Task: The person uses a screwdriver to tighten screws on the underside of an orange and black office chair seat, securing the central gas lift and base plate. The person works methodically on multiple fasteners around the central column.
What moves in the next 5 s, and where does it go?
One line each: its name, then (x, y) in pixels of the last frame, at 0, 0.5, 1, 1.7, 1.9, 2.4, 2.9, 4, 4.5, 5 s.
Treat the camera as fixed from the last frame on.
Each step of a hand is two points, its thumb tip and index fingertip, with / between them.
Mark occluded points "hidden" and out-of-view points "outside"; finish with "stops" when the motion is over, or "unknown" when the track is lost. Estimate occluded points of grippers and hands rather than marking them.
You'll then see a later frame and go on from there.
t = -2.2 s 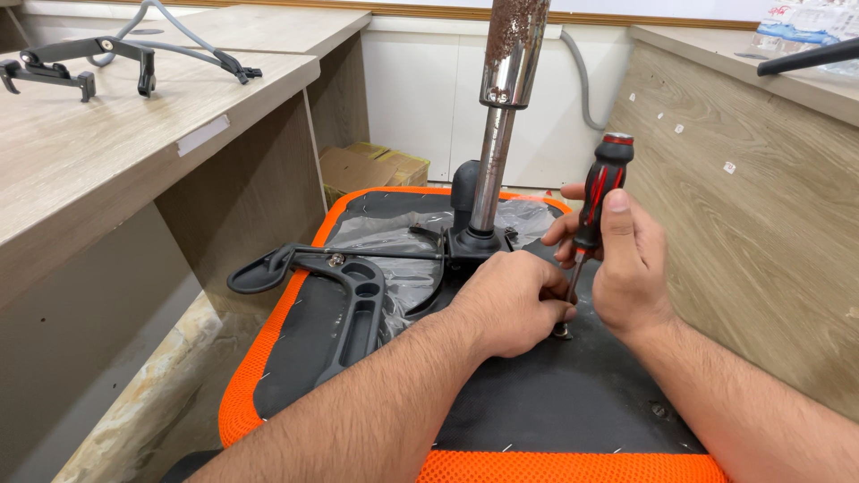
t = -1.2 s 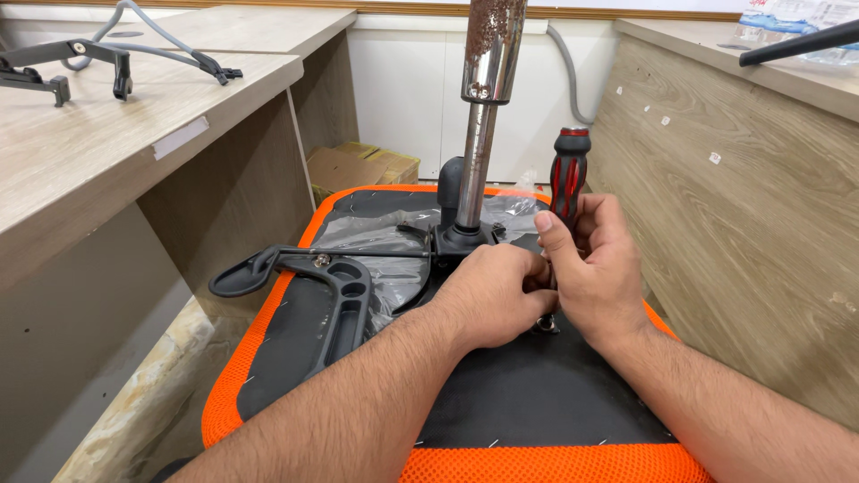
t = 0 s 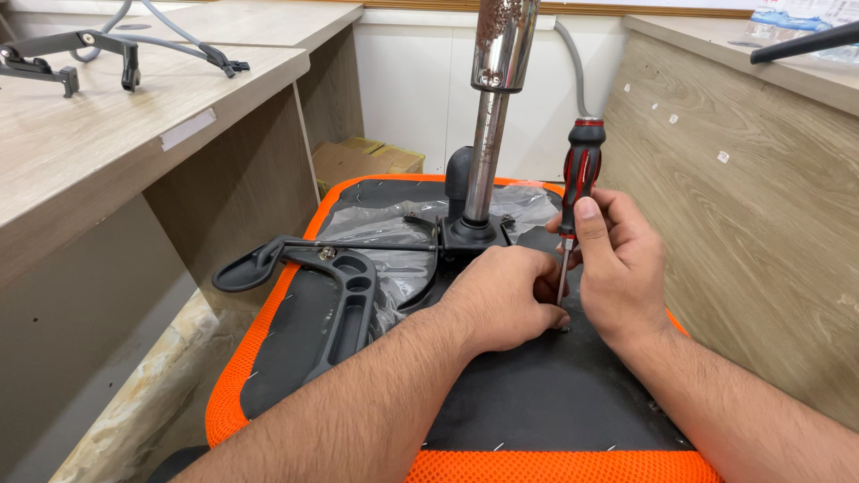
red and black screwdriver: (574, 201) (577, 192) (568, 190) (586, 188) (577, 188) (575, 183) (583, 188) (566, 184) stops
right hand: (584, 205)/(572, 200) (561, 204)/(564, 210) (561, 201)/(553, 193) (565, 194)/(569, 184) (582, 183)/(553, 181) (582, 183)/(549, 186) (557, 203)/(563, 199) (570, 198)/(543, 209) (555, 203)/(547, 216) (544, 212)/(554, 216)

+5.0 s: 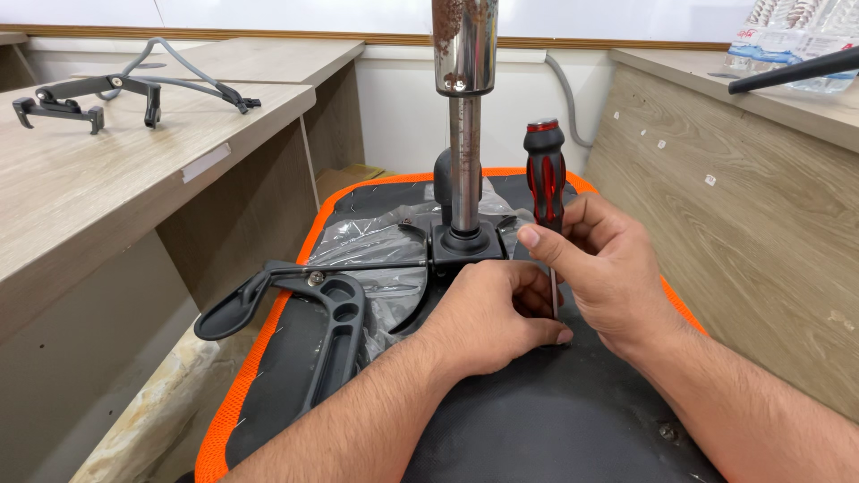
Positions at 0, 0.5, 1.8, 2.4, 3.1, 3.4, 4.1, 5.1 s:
red and black screwdriver: (548, 209) (533, 213) (543, 213) (562, 215) (556, 216) (563, 220) (567, 218) (568, 207)
right hand: (531, 232)/(541, 236) (545, 178)/(521, 201) (526, 139)/(517, 192) (518, 154)/(543, 191) (497, 153)/(546, 184) (513, 162)/(560, 190) (513, 148)/(564, 189) (625, 126)/(554, 172)

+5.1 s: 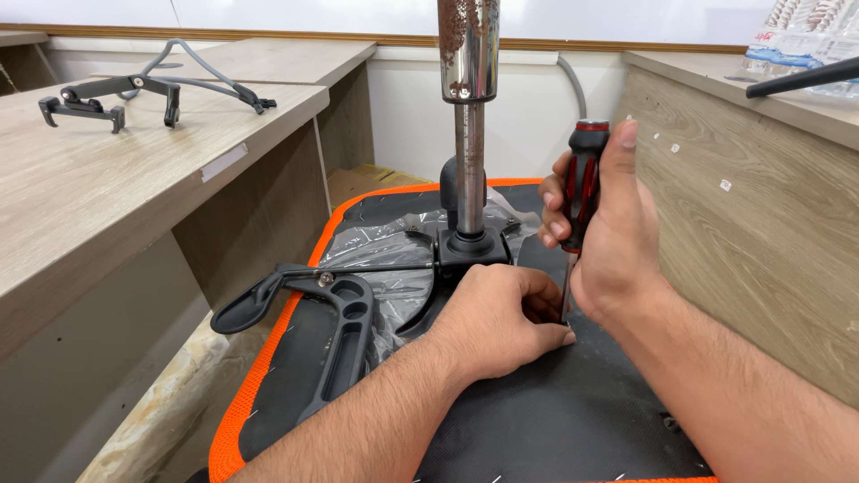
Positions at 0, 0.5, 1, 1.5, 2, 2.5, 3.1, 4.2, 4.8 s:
red and black screwdriver: (577, 209) (565, 212) (570, 214) (566, 218) (563, 215) (556, 213) (568, 211) stops
left hand: (566, 340)/(552, 321) (565, 343)/(551, 323) (563, 342)/(555, 321) (563, 343)/(554, 321) (572, 332)/(556, 315) (571, 331)/(563, 315) (567, 333)/(567, 312) (563, 336)/(561, 319) (565, 332)/(566, 314)
right hand: (637, 128)/(564, 174) (584, 168)/(541, 178) (581, 173)/(558, 178) (556, 182)/(552, 184) (578, 175)/(547, 184) (539, 102)/(529, 167) (527, 116)/(552, 162) (527, 138)/(560, 172) (514, 126)/(563, 171)

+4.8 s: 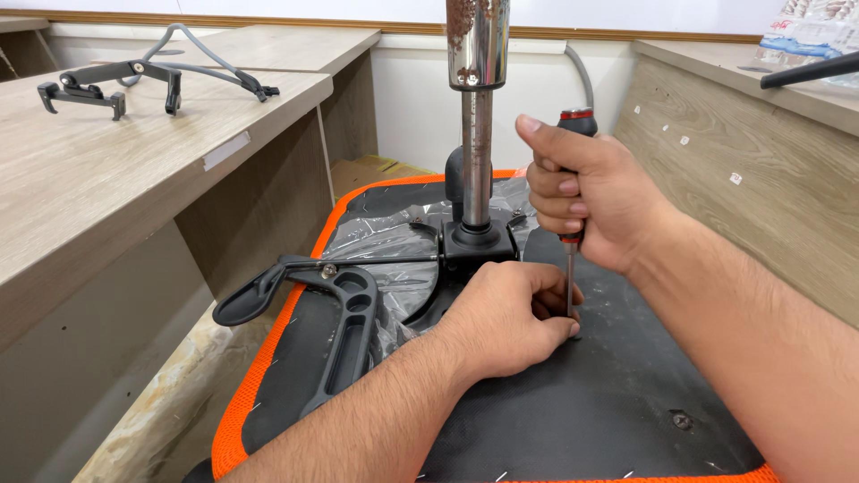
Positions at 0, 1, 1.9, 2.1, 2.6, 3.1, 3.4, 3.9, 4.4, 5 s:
left hand: (572, 329)/(572, 311) (572, 330)/(569, 313) (571, 331)/(569, 312) (572, 332)/(570, 313) (571, 332)/(569, 313) (570, 333)/(568, 314) (572, 333)/(569, 314) (569, 338)/(570, 319) (565, 352)/(569, 331) (563, 352)/(567, 333)
right hand: (523, 117)/(573, 164) (510, 133)/(552, 176) (538, 134)/(563, 168) (547, 118)/(566, 160) (538, 132)/(573, 164) (536, 131)/(577, 163) (520, 132)/(561, 171) (508, 137)/(550, 177) (520, 132)/(554, 172) (515, 129)/(564, 165)

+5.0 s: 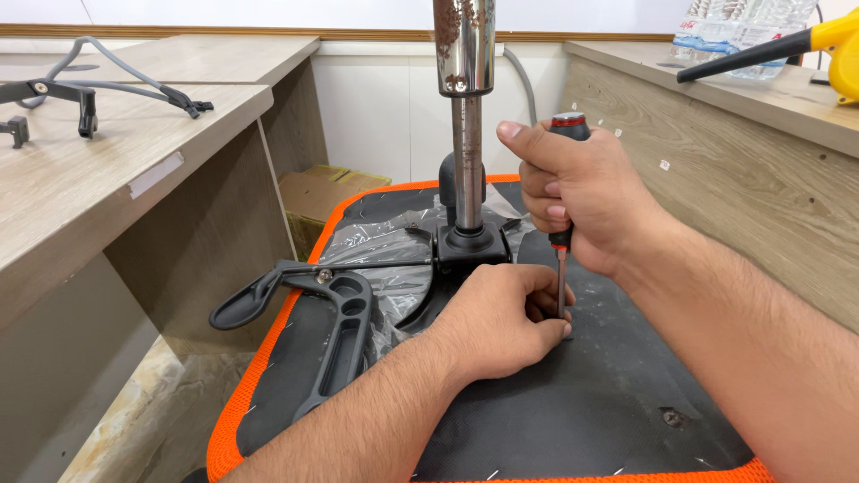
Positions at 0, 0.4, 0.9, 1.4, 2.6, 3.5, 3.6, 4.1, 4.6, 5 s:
red and black screwdriver: (564, 212) (568, 213) (568, 213) (570, 215) (587, 217) (560, 220) (558, 221) (568, 220) (581, 221) (584, 215)
right hand: (508, 130)/(555, 160) (517, 130)/(550, 159) (514, 109)/(551, 154) (523, 122)/(554, 156) (560, 106)/(587, 149) (494, 133)/(542, 184) (490, 132)/(545, 179) (514, 138)/(551, 171) (535, 128)/(585, 161) (555, 117)/(572, 146)

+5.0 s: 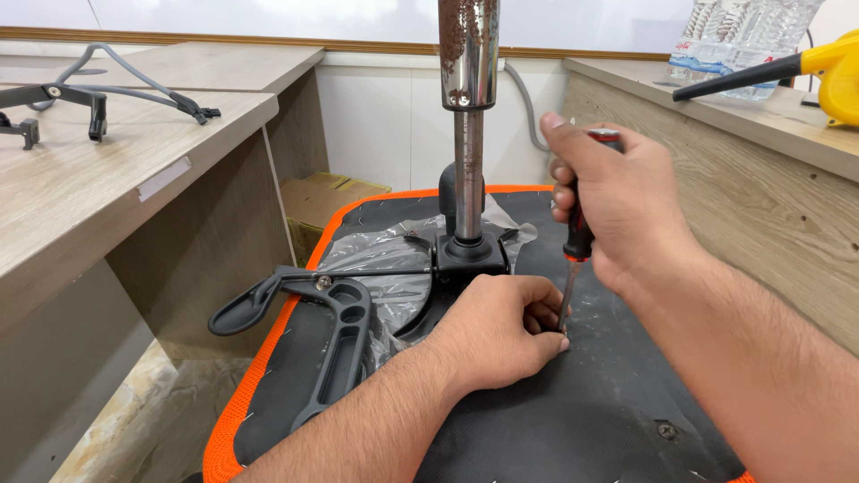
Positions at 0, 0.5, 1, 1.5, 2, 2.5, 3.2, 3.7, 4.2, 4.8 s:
right hand: (555, 130)/(571, 158) (549, 145)/(590, 174) (548, 141)/(587, 171) (563, 141)/(597, 171) (565, 140)/(603, 173) (569, 142)/(606, 176) (565, 142)/(601, 176) (560, 140)/(596, 173) (543, 144)/(578, 179) (548, 136)/(566, 166)

